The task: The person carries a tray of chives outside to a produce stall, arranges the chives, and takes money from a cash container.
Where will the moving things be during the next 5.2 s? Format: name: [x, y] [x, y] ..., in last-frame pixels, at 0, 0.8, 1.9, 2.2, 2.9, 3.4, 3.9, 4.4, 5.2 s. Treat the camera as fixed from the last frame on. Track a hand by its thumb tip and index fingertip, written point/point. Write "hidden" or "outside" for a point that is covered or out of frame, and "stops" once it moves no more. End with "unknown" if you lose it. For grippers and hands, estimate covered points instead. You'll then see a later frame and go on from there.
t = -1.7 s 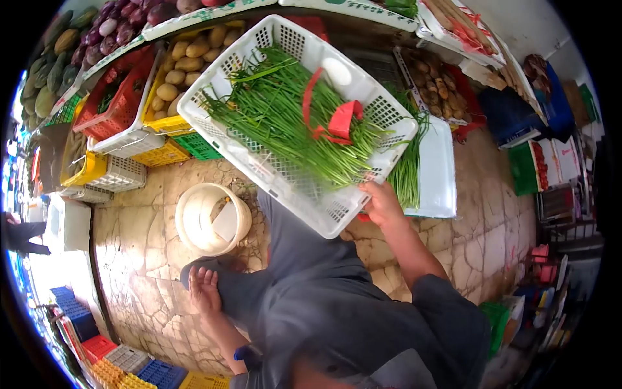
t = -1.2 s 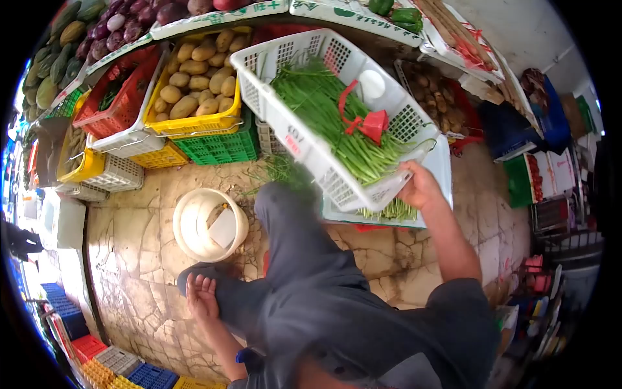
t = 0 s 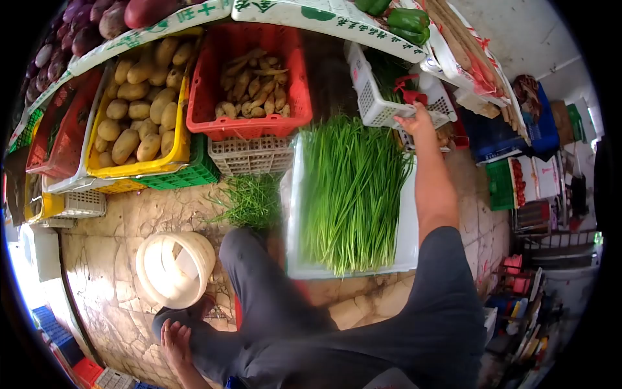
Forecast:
white plastic basket with chives and red ribbon: [398, 89] [370, 101] [370, 101] [370, 101] hidden hidden hidden hidden hidden
white foam tray of chives: [358, 202] [358, 202] [360, 198] [364, 201] [344, 189] [246, 193] [131, 262] [120, 319] [62, 297]
left hand: [165, 327]/[167, 320] [322, 235]/[303, 227] [301, 230]/[287, 227] [308, 236]/[291, 232] [231, 290]/[224, 277] [139, 344]/[134, 330] outside unknown
right hand: [414, 101]/[406, 105] [402, 212]/[406, 216] [406, 255]/[412, 258] [403, 255]/[397, 254] [383, 290]/[376, 280] [282, 299]/[287, 278] [106, 347]/[113, 335] [78, 347]/[81, 339] unknown

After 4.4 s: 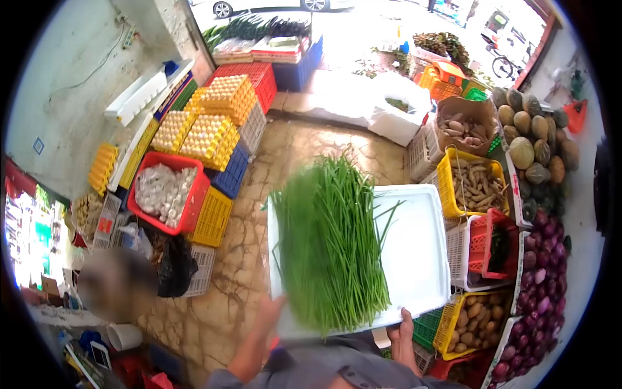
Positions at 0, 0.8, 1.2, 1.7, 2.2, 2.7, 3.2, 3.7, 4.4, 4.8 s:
white foam tray of chives: [355, 255] [384, 122] [376, 61] [364, 33] [365, 8] [368, 2] outside outside outside outside
left hand: [285, 296]/[284, 291] [322, 150]/[322, 150] [323, 67]/[331, 72] [328, 42]/[331, 46] [341, 6]/[342, 9] outside/[348, 3] outside outside outside outside
right hand: [403, 310]/[399, 302] [428, 168]/[426, 169] [418, 95]/[415, 98] [402, 50]/[399, 53] [394, 22]/[393, 25] [392, 15]/[392, 16] [382, 3]/[382, 6] [374, 2]/[374, 4] outside outside

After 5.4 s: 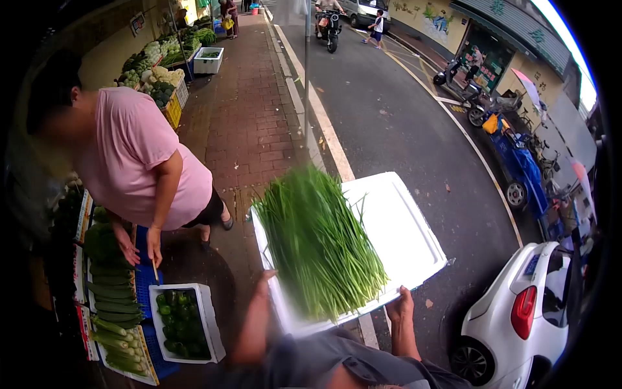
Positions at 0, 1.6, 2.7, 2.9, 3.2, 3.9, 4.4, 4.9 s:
white foam tray of chives: [342, 248] [230, 58] [241, 30] [241, 28] [241, 26] [236, 21] [231, 20] [227, 18]
left hand: [271, 271]/[275, 266] [211, 78]/[214, 78] [225, 39]/[227, 40] [228, 36]/[229, 37] [231, 34]/[232, 34] [227, 27]/[228, 28] [221, 27]/[222, 27] [218, 23]/[219, 24]
right hand: [402, 287]/[397, 277] [259, 48]/[256, 53] [247, 19]/[251, 21] [242, 18]/[245, 21] [240, 17]/[242, 19] [236, 13]/[238, 14] [238, 11]/[240, 12] [246, 23]/[248, 25]

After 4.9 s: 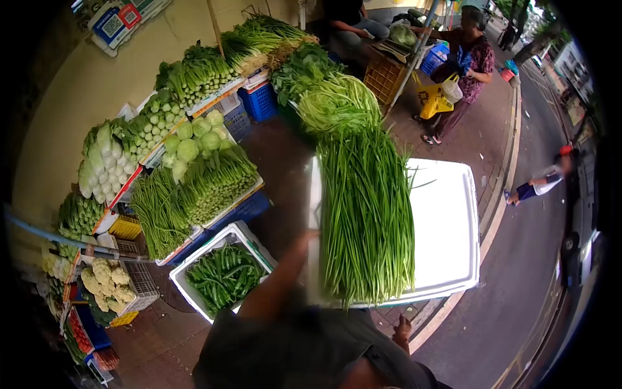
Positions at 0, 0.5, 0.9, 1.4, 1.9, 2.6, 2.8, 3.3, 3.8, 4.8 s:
white foam tray of chives: [389, 226] [408, 185] [413, 157] [415, 115] [415, 116] [427, 123] [428, 125] [407, 114] [379, 114] [372, 110]
left hand: [314, 233]/[321, 233] [340, 193]/[349, 197] [349, 160]/[355, 163] [358, 125]/[365, 130] [366, 111]/[370, 116] [389, 119]/[389, 126] [392, 120]/[393, 126] [372, 109]/[375, 116] [332, 142]/[335, 144] [345, 136]/[343, 137]
right hand: [404, 317]/[402, 319] [395, 284]/[391, 291] [432, 234]/[424, 241] [469, 156]/[452, 151] [450, 162]/[444, 161] [469, 164]/[464, 164] [468, 171]/[463, 170] [456, 156]/[448, 158] [430, 133]/[424, 132] [426, 127]/[417, 126]

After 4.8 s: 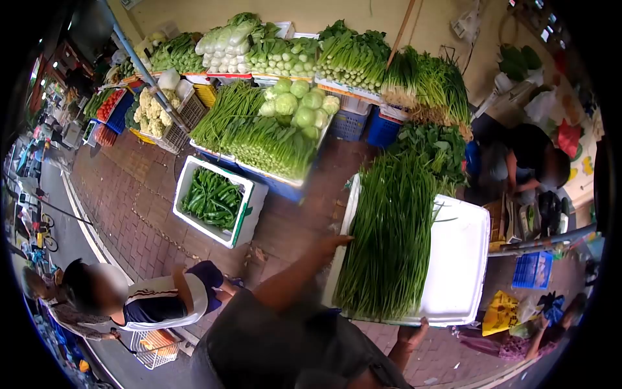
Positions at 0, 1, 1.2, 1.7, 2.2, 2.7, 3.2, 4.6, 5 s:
white foam tray of chives: [408, 251] [403, 259] [398, 255] [395, 262] [397, 263] [383, 248] [380, 243] [373, 227] [438, 263]
left hand: [350, 240]/[353, 238] [347, 242]/[353, 244] [344, 245]/[350, 248] [338, 250]/[344, 252] [341, 250]/[345, 253] [326, 246]/[332, 247] [324, 241]/[332, 239] [292, 205]/[305, 209] [384, 218]/[388, 221]
right hand: [424, 320]/[424, 308] [424, 322]/[424, 310] [425, 321]/[423, 310] [420, 324]/[421, 311] [419, 327]/[419, 316] [421, 312]/[418, 301] [422, 305]/[421, 297] [370, 281]/[366, 277] [424, 326]/[425, 314]

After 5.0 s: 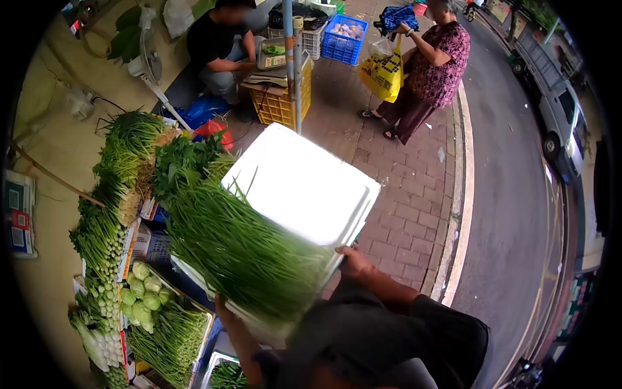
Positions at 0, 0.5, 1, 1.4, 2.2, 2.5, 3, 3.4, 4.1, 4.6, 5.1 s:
white foam tray of chives: [272, 231] [373, 151] [385, 109] [387, 89] [388, 57] [375, 41] [349, 18] [328, 10] [285, 7] [275, 13] [274, 17]
black plastic bag of white bean sprouts: [282, 17] [282, 17] [282, 17] [282, 17] [282, 17] [282, 17] [282, 17] [282, 17] [282, 17] [282, 17] [296, 22]
left hand: [218, 293]/[224, 283] [314, 181]/[316, 182] [337, 124]/[337, 129] [344, 98]/[345, 104] [362, 66]/[362, 72] [352, 47]/[353, 52] [336, 28]/[335, 30] [325, 24]/[323, 27] [291, 8]/[289, 13] stops
right hand: [344, 252]/[331, 245] [423, 182]/[416, 179] [430, 139]/[423, 139] [428, 113]/[422, 114] [423, 73]/[419, 74] [409, 55]/[404, 56] [377, 22]/[374, 25] [356, 7]/[350, 11] [332, 15]/[332, 17] [311, 16]/[307, 14] [301, 16]/[301, 16]

